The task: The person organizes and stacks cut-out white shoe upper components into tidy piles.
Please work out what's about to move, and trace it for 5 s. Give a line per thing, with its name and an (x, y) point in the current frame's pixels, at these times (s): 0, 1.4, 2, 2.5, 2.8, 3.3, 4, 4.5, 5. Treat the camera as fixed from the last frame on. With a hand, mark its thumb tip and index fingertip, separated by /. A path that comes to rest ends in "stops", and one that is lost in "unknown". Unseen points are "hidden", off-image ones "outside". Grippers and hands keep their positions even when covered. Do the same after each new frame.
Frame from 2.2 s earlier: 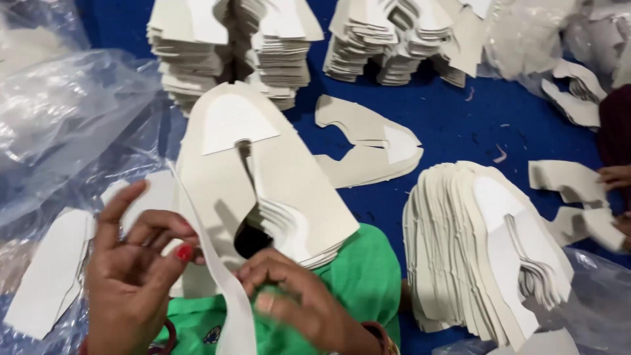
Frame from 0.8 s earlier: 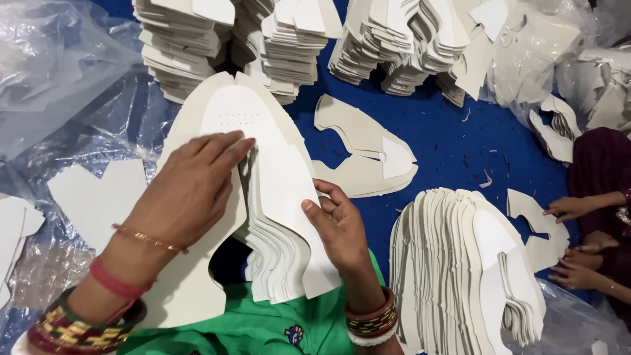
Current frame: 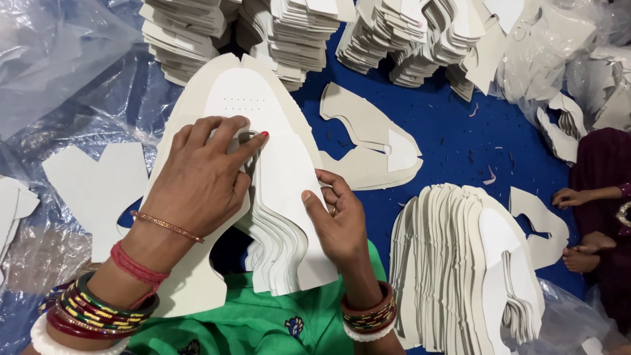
white curved side panel: (294, 197) (295, 198) (291, 200) (297, 208) (296, 212) (294, 213) (286, 209) stops
left hand: (242, 172)/(262, 138) (245, 173)/(260, 130) (258, 176)/(263, 137) (268, 193)/(263, 143) (268, 202)/(264, 145) (266, 202)/(264, 144) (270, 197)/(264, 142) outside (15, 283)/outside
right hand: (306, 194)/(313, 174) (304, 196)/(310, 175) (296, 193)/(305, 176) (311, 235)/(303, 218) (310, 273)/(306, 240) (303, 277)/(317, 258) (299, 180)/(319, 118) (275, 184)/(286, 132) (285, 174)/(288, 119)

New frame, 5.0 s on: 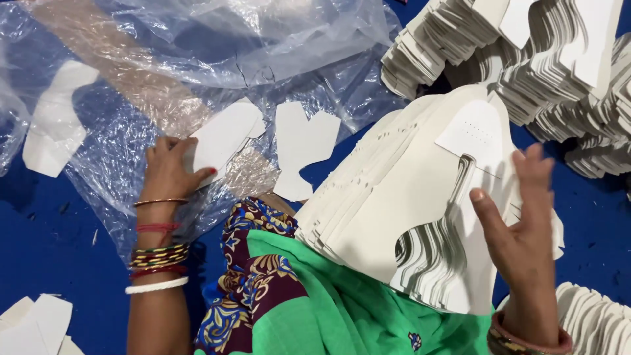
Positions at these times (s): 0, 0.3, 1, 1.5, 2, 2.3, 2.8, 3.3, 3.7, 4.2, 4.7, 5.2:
white curved side panel: (223, 138) (223, 138) (223, 138) (228, 142) (347, 48) (495, 102) (402, 160) (404, 185) (384, 186) (383, 186) (389, 189) (397, 190)
left hand: (210, 173)/(190, 141) (174, 174)/(172, 153) (181, 189)/(181, 158) (189, 185)/(179, 158) (183, 183)/(173, 145) (187, 164)/(198, 125) (361, 169)/(360, 107) (398, 190)/(396, 158) (380, 189)/(374, 158) (383, 190)/(378, 159) (394, 189)/(391, 159) (399, 194)/(398, 151)
right hand: (488, 196)/(506, 153) (218, 195)/(215, 180) (195, 181)/(195, 177) (203, 188)/(201, 182) (422, 40)/(431, 31) (585, 136)/(603, 103) (371, 288)/(381, 266) (470, 190)/(504, 163) (470, 191)/(502, 165) (468, 191)/(498, 164) (466, 191)/(501, 165) (430, 177)/(445, 136)

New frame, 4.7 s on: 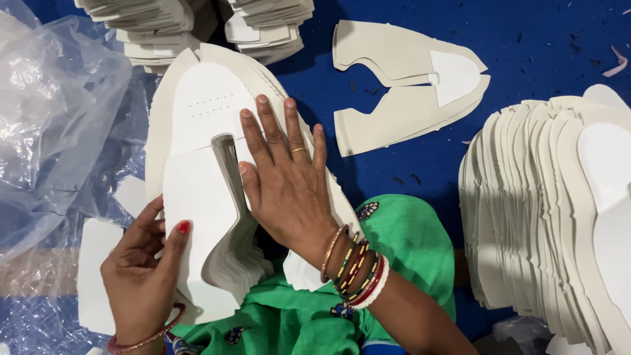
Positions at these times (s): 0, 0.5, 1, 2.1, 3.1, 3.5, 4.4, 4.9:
white curved side panel: (199, 217) (194, 220) (181, 218) (194, 198) (194, 198) hidden hidden hidden
beige shoe upper with white toe cap: (414, 83) (414, 83) (414, 83) (407, 81) outside (211, 178) (243, 141) (243, 141)
left hand: (185, 227)/(164, 198) (182, 235)/(148, 194) (179, 302)/(177, 276) (233, 253)/(177, 187) (23, 332)/outside (153, 274)/(120, 244) (90, 304)/(85, 296) (86, 307)/(80, 296)
right hand: (244, 168)/(247, 111) (192, 193)/(154, 150) (192, 177)/(146, 138) (408, 96)/(444, 95) unknown

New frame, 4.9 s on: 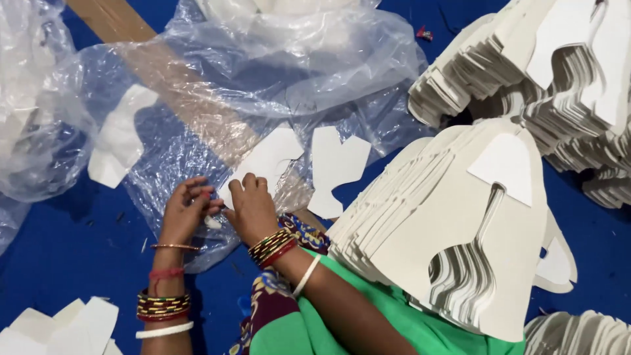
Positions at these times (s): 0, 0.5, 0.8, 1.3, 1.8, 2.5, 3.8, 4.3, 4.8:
white curved side panel: (261, 163) (256, 165) (258, 167) (408, 77) (549, 291) (472, 244) (470, 244) (453, 238) (458, 241)
left hand: (206, 192)/(205, 180) (211, 194)/(214, 186) (216, 197)/(214, 191) (212, 185)/(205, 181) unknown
right hand: (227, 217)/(234, 190) (228, 211)/(232, 200) (236, 188)/(238, 189) (439, 80)/(442, 66) (573, 243)/(579, 197) (510, 208)/(539, 182) (471, 219)/(488, 182) (464, 213)/(479, 178) (463, 213)/(478, 179)

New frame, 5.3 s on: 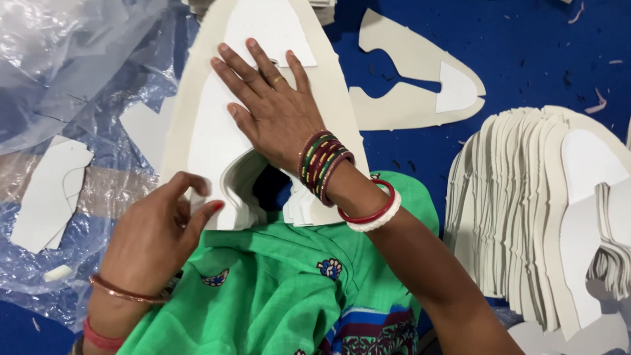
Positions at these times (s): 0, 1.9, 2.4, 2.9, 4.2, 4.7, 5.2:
white curved side panel: (215, 143) hidden (73, 169) stops
white curved side panel: hidden hidden (317, 132) (287, 141) (279, 125) (285, 127) (280, 112)
right hand: (232, 108)/(215, 60) (249, 74)/(253, 43) (324, 108)/(325, 85) (294, 117)/(321, 95) (283, 130)/(324, 73) (317, 203)/(314, 182) (299, 176)/(325, 160)

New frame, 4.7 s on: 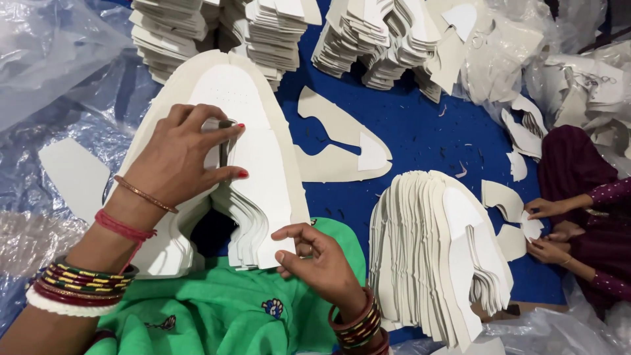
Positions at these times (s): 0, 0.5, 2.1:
white curved side panel: (264, 192) (266, 181) (278, 175)
beige shoe upper with white toe cap: (345, 144) (345, 144) (349, 50)
left hand: (242, 176)/(241, 130) (239, 173)/(237, 130) (36, 177)/(24, 162)
right hand: (279, 256)/(274, 237) (270, 232)/(292, 218) (396, 74)/(412, 35)

